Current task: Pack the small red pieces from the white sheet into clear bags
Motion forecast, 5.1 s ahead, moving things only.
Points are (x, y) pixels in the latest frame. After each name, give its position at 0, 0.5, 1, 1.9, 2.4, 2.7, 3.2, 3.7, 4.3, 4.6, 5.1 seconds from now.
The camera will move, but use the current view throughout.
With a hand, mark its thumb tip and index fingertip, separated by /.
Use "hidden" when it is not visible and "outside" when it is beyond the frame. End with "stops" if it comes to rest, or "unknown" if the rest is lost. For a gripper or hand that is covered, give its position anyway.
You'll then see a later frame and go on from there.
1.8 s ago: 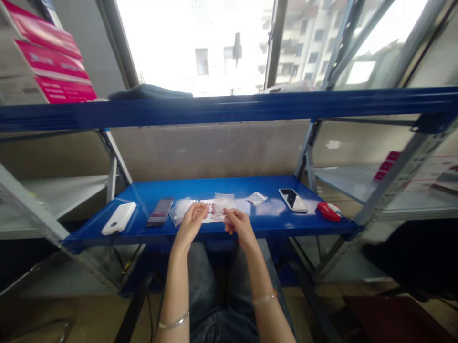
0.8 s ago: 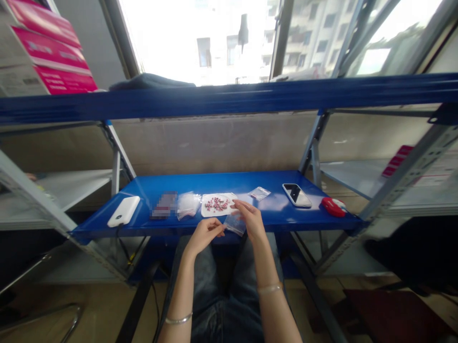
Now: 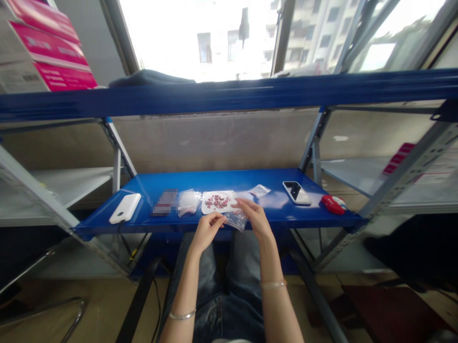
small clear zip bag: (235, 220) (226, 200) (225, 202) (224, 208) (225, 208) (225, 208) (225, 209) (222, 211) (215, 207) (201, 202) (185, 195)
left hand: (226, 217)/(226, 221) (216, 211)/(216, 213) (214, 210)/(213, 211) (217, 212)/(216, 213) (220, 212)/(220, 215) (222, 215)/(223, 216) (222, 213)/(223, 216) (221, 215)/(224, 210) (213, 216)/(212, 207) (201, 209)/(196, 197) (182, 200)/(179, 192)
right hand: (239, 201)/(235, 200) (233, 212)/(232, 217) (231, 214)/(229, 216) (231, 213)/(231, 215) (229, 214)/(227, 216) (227, 214)/(227, 216) (225, 214)/(225, 217) (222, 218)/(220, 222) (218, 217)/(214, 221) (207, 207)/(210, 209) (191, 206)/(189, 197)

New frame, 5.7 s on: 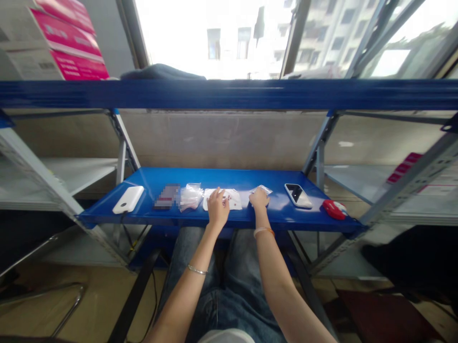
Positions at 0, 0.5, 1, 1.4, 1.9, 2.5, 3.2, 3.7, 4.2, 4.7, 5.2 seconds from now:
small clear zip bag: (263, 191) (247, 197) (230, 212) (225, 221) (235, 221) (234, 216) (233, 217) (234, 217) (231, 216) (228, 215) (226, 214)
left hand: (225, 199)/(225, 190) (242, 201)/(242, 199) (223, 209)/(227, 205) (220, 215)/(223, 211) (231, 216)/(229, 214) (231, 215)/(230, 205) (230, 215)/(229, 206) (231, 213)/(233, 212) (228, 215)/(233, 214) (225, 210)/(227, 213) (219, 209)/(223, 207)
right hand: (253, 194)/(255, 189) (249, 202)/(247, 200) (236, 204)/(235, 202) (232, 222)/(231, 224) (232, 216)/(232, 219) (232, 210)/(231, 216) (230, 208)/(232, 218) (232, 211)/(231, 218) (229, 212)/(229, 219) (225, 207)/(227, 217) (224, 209)/(226, 218)

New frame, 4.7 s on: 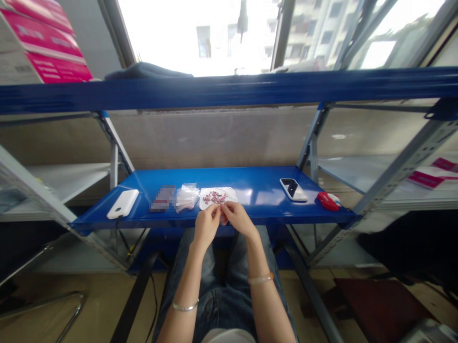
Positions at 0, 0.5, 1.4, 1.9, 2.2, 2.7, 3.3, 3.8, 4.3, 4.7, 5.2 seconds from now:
small clear zip bag: (221, 213) (219, 212) (220, 202) (229, 206) (229, 206) (236, 206) (221, 210) (219, 210) (224, 207) (235, 202) (237, 202)
handful of small red pieces: hidden hidden hidden hidden hidden hidden (217, 217) (213, 222) (214, 224) (209, 218) (207, 210)
left hand: (221, 208)/(223, 211) (215, 208)/(219, 206) (216, 210)/(215, 200) (229, 215)/(233, 212) (229, 215)/(232, 217) (220, 208)/(218, 202) (216, 214)/(220, 209) (218, 216)/(219, 207) (215, 217)/(219, 209) (208, 213)/(213, 206) (203, 209)/(207, 204)
right hand: (221, 205)/(224, 215) (220, 207)/(223, 216) (228, 194)/(227, 200) (229, 196)/(225, 201) (233, 197)/(232, 198) (242, 197)/(242, 197) (217, 205)/(227, 190) (214, 204)/(226, 189) (223, 200)/(233, 189) (238, 196)/(247, 189) (241, 196)/(249, 191)

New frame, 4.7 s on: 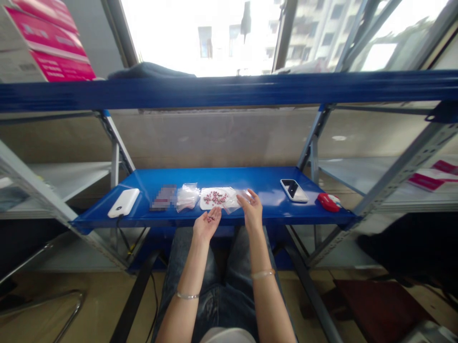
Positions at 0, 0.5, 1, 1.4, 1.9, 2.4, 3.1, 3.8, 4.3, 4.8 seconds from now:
small clear zip bag: (235, 202) (238, 202) (237, 203) (238, 204) (238, 204) (238, 204) (238, 204) (237, 204) (234, 207) (229, 212)
handful of small red pieces: (210, 218) (208, 210) (210, 202) hidden hidden hidden hidden hidden hidden hidden
left hand: (208, 213)/(213, 206) (204, 209)/(208, 204) (200, 204)/(207, 202) (197, 204)/(197, 200) (199, 207)/(200, 207) (200, 204)/(198, 201) (198, 205)/(195, 204) (203, 202)/(202, 203) (210, 205)/(210, 203) (224, 211)/(223, 210)
right hand: (238, 196)/(248, 190) (241, 196)/(250, 191) (241, 197)/(249, 193) (241, 197)/(249, 195) (241, 198)/(249, 195) (242, 198)/(250, 195) (242, 198)/(250, 195) (241, 198)/(249, 195) (234, 198)/(244, 195) (234, 196)/(234, 197)

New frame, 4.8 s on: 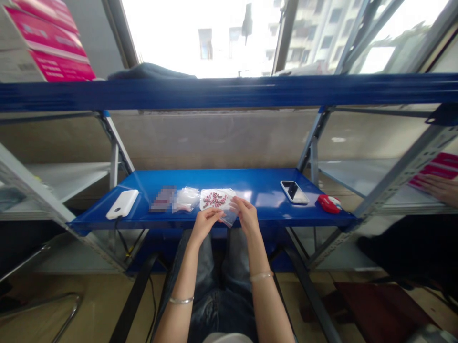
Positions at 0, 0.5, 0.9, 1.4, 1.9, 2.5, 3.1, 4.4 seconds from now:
small clear zip bag: (229, 213) (227, 216) (219, 210) (216, 217) (217, 197) (218, 193) (218, 195) (222, 193)
left hand: (223, 213)/(223, 212) (223, 214)/(224, 216) (212, 205)/(214, 207) (213, 204)/(216, 206) (207, 201)/(211, 204) (209, 206)/(209, 206) (210, 206)/(208, 207) (219, 209)/(219, 210)
right hand: (234, 198)/(234, 199) (231, 197)/(232, 197) (230, 197)/(226, 200) (224, 200)/(220, 205) (222, 211)/(221, 214) stops

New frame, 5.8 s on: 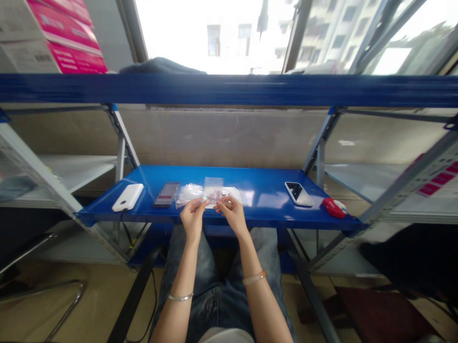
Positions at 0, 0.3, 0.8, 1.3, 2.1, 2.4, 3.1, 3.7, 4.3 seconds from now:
small clear zip bag: (213, 191) (194, 188) (190, 194) hidden hidden hidden hidden hidden hidden
stack of clear zip bags: (190, 193) (190, 193) (190, 193) (189, 193) (189, 192) (185, 197) (181, 206) (193, 196) (213, 191)
left hand: (207, 201)/(202, 199) (187, 195)/(183, 193) (180, 198)/(179, 196) (188, 197)/(182, 194) (184, 197)/(185, 192) (182, 203)/(180, 199) (182, 208)/(175, 209) (182, 197)/(188, 197) (185, 218)/(186, 209)
right hand: (217, 202)/(220, 202) (201, 198)/(202, 197) unknown

